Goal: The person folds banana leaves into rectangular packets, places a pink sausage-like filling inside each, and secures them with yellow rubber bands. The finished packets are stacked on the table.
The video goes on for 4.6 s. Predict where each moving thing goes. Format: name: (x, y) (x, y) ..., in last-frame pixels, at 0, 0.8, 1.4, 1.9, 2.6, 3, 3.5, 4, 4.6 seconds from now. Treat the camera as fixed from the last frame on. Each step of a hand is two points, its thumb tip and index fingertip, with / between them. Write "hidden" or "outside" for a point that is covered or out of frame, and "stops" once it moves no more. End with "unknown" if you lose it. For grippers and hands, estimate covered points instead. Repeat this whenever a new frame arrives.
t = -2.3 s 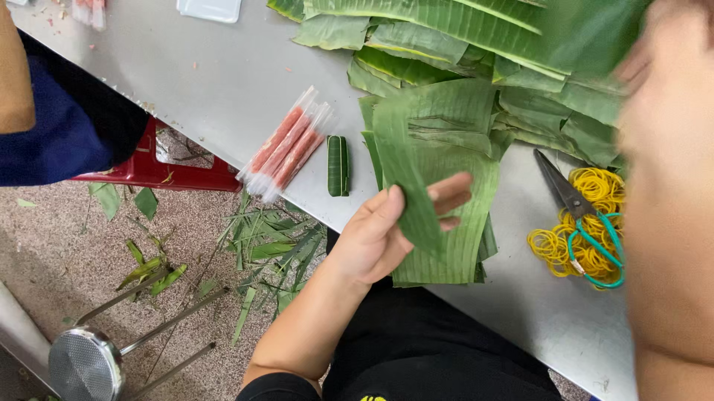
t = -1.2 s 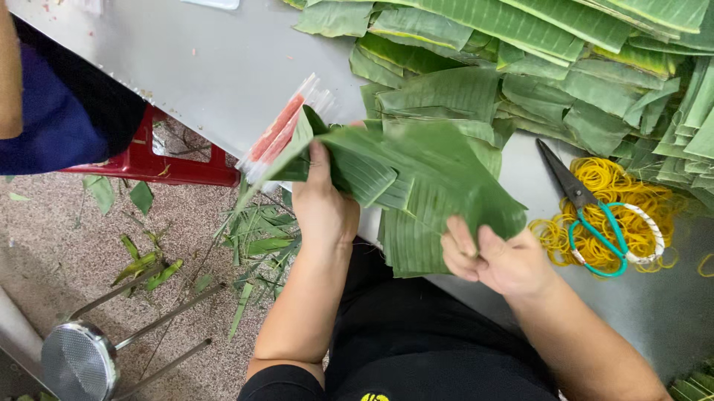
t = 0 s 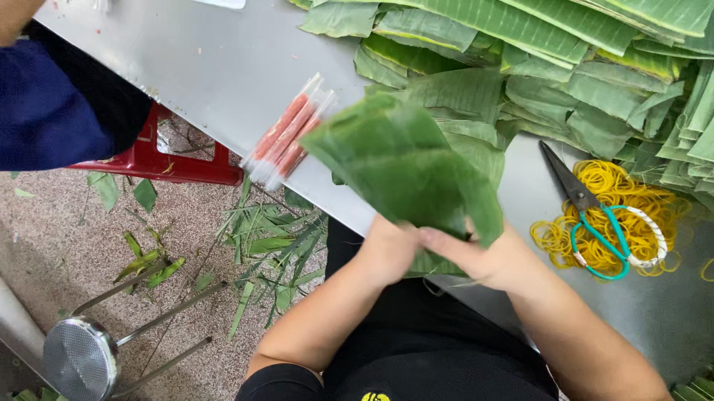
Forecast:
dark green banana leaf: (407, 167) (305, 163) (459, 200) (429, 253) (463, 218) (450, 187) (452, 190) (453, 197) (455, 198)
pink sausage in plastic sleeve: hidden hidden hidden hidden hidden hidden hidden (428, 223) (445, 220)
left hand: (424, 200)/(432, 181) (315, 163)/(312, 135) (439, 255)/(451, 240) (430, 226)/(448, 216) (402, 245)/(369, 256) (386, 219)/(364, 226) (338, 173)/(327, 157) (404, 215)/(419, 221) (435, 249)/(442, 222)
right hand: (436, 241)/(433, 209) (605, 170)/(566, 179) (457, 208)/(454, 185) (437, 291)/(432, 259) (480, 220)/(483, 200) (432, 240)/(420, 213) (422, 258)/(423, 223) (480, 232)/(475, 245) (464, 251)/(461, 228)

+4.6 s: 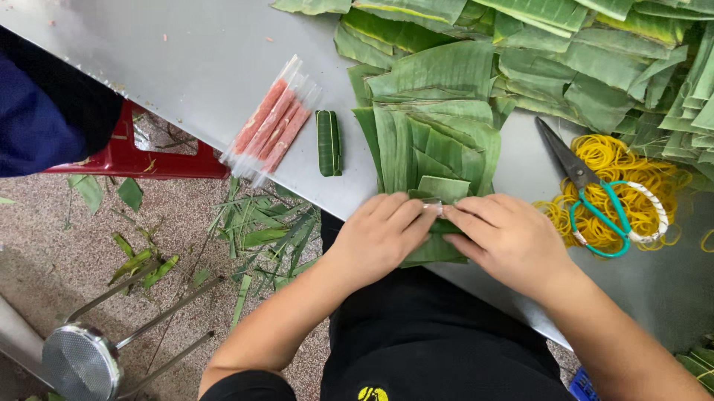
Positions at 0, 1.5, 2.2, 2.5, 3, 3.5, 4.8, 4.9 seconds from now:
dark green banana leaf: (442, 184) (426, 212) (436, 200) (431, 200) hidden hidden hidden hidden
pale banana leaf wrapper: (433, 178) (433, 178) (439, 168) (436, 168) (440, 166) (441, 148) (442, 234) (439, 231)
left hand: (424, 238)/(429, 210) (416, 266)/(431, 244) (425, 209)/(428, 197) (426, 229)/(430, 205) (435, 197)/(432, 183) (436, 173)/(437, 128) (435, 281)/(436, 178) (438, 272)/(429, 182)
right hand: (453, 238)/(450, 215) (447, 238)/(439, 208) (452, 215)/(448, 197) (444, 234)/(442, 203) (449, 214)/(447, 187) (453, 176)/(453, 140) (450, 267)/(451, 203) (444, 260)/(439, 202)

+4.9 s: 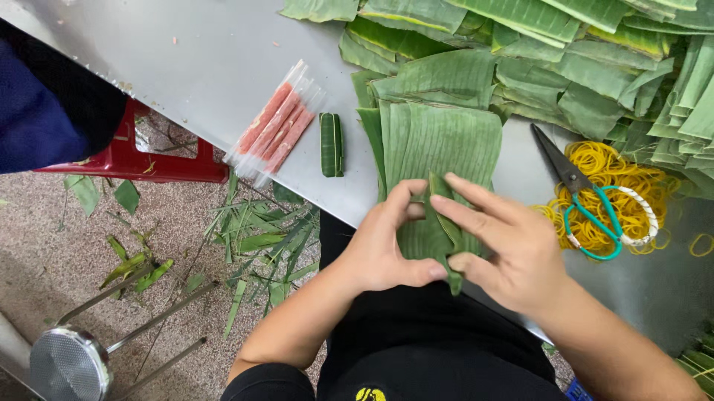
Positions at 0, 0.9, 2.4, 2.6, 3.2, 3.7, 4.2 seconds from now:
pale banana leaf wrapper: (448, 228) hidden (479, 248) (457, 239) (441, 207) (436, 233) (438, 224)
yellow rubber band: hidden hidden (535, 204) (509, 201) (433, 195) (480, 195) (472, 245)
left hand: (442, 272)/(434, 184) (453, 270)/(471, 226) (469, 305)/(463, 200) (439, 303)/(460, 189) (440, 265)/(437, 166) (457, 260)/(402, 198) (459, 279)/(426, 177)
right hand: (448, 260)/(444, 203) (441, 286)/(444, 251) (550, 214)/(552, 202) (477, 239)/(480, 232) (446, 268)/(452, 261) (502, 212)/(463, 178) (461, 257)/(427, 223)

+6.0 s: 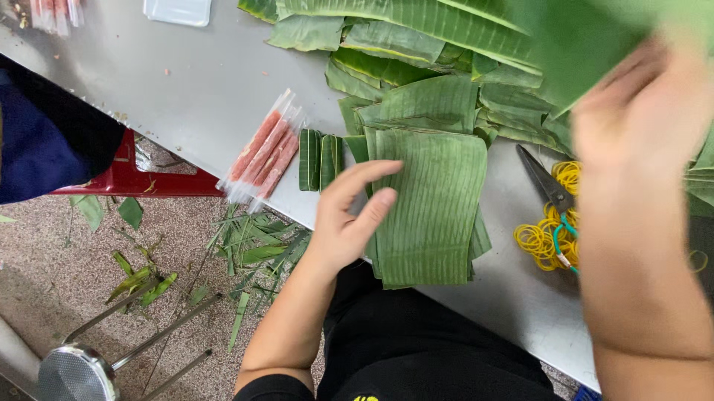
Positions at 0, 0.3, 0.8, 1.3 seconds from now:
large glossy banana leaf: (586, 45) (465, 102) (454, 143) (399, 146)
left hand: (391, 198)/(390, 159) (377, 167)/(382, 146) (326, 158)/(344, 148) (369, 195)/(377, 171)
right hand: (639, 40)/(650, 17) (450, 197)/(442, 171) (435, 229)/(426, 237) (406, 236)/(401, 218)

